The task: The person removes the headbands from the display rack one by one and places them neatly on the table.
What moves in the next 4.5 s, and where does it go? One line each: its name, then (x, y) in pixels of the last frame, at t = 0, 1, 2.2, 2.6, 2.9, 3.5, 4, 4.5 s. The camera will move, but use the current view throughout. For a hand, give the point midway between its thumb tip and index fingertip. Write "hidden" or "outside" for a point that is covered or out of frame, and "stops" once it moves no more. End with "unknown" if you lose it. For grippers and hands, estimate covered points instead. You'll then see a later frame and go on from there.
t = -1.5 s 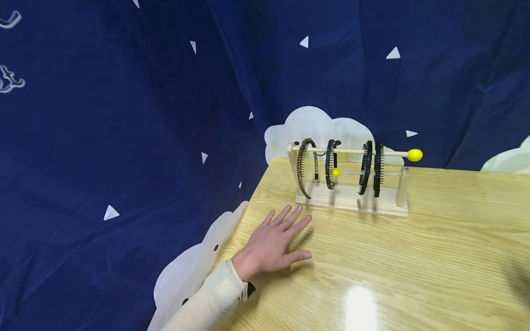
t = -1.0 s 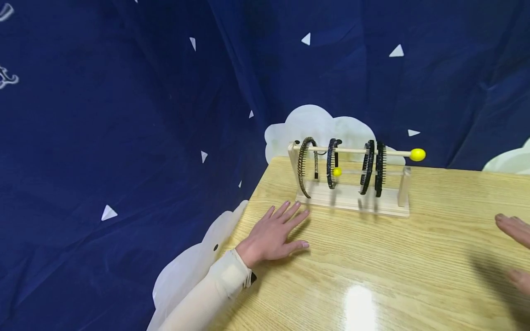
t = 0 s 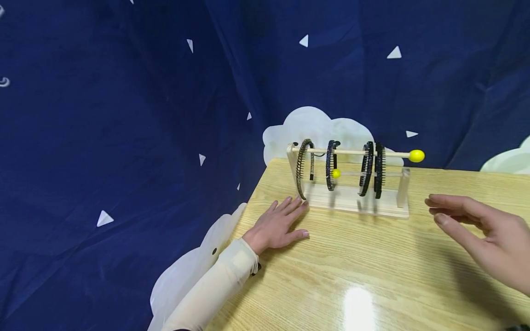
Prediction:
black toothed headband: (379, 168) (379, 168) (380, 167) (381, 162) (386, 161) (392, 153) (399, 143) (404, 132)
right hand: (433, 207) (398, 184) (380, 179) (382, 177) (385, 174) (392, 168) (397, 161) (402, 153)

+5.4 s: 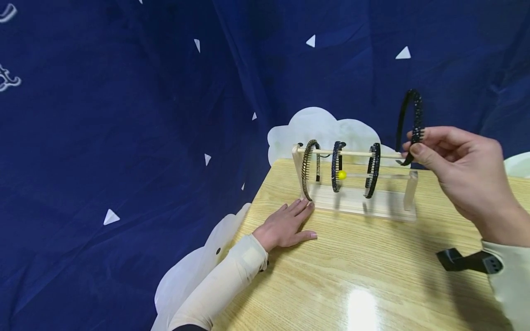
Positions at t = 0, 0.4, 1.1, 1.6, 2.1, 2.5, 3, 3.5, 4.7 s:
black toothed headband: (418, 120) (415, 119) (402, 154) (393, 186) (396, 210) (393, 224) (387, 236) (385, 248) (382, 262)
right hand: (414, 146) (414, 151) (418, 189) (420, 216) (423, 235) (421, 248) (420, 260) (417, 267) (409, 280)

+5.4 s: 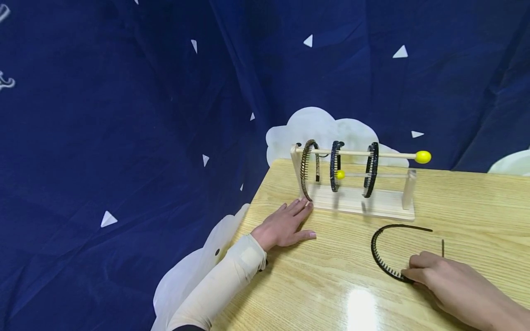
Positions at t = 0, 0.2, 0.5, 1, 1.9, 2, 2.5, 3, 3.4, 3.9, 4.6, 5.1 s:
black toothed headband: (373, 168) (373, 168) (373, 168) (373, 168) (373, 168) (373, 168) (374, 167) (376, 163) (381, 158) (388, 149) (397, 139) (407, 128)
right hand: (404, 280) (407, 280) (409, 279) (399, 262) (375, 200) (374, 198) (369, 190) (371, 188) (376, 184) (381, 178) (388, 171) (396, 165)

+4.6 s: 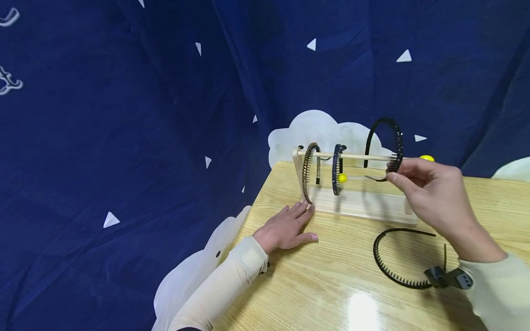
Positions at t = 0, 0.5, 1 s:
black toothed headband: (400, 143) (410, 132) hidden

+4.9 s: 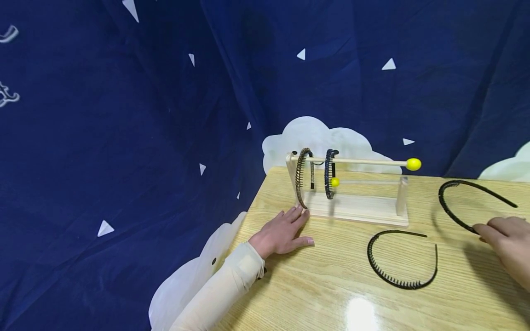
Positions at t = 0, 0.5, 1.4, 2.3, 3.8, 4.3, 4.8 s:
black toothed headband: (448, 211) (442, 217) (435, 221) (434, 224) (423, 217) stops
right hand: (482, 229) (476, 228) (470, 233) (471, 239) (427, 214) (394, 206) (369, 200)

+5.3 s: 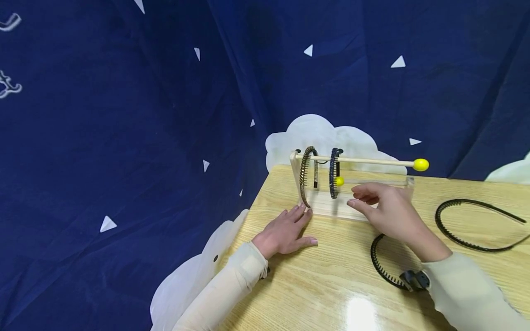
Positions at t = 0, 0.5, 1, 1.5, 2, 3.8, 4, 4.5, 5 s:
dark blue toothed headband: (333, 172) (333, 172) (333, 170) (335, 167) (341, 161) hidden (357, 138) (361, 142) (355, 168)
right hand: (352, 197) (335, 191) (333, 191) (336, 190) (340, 186) unknown

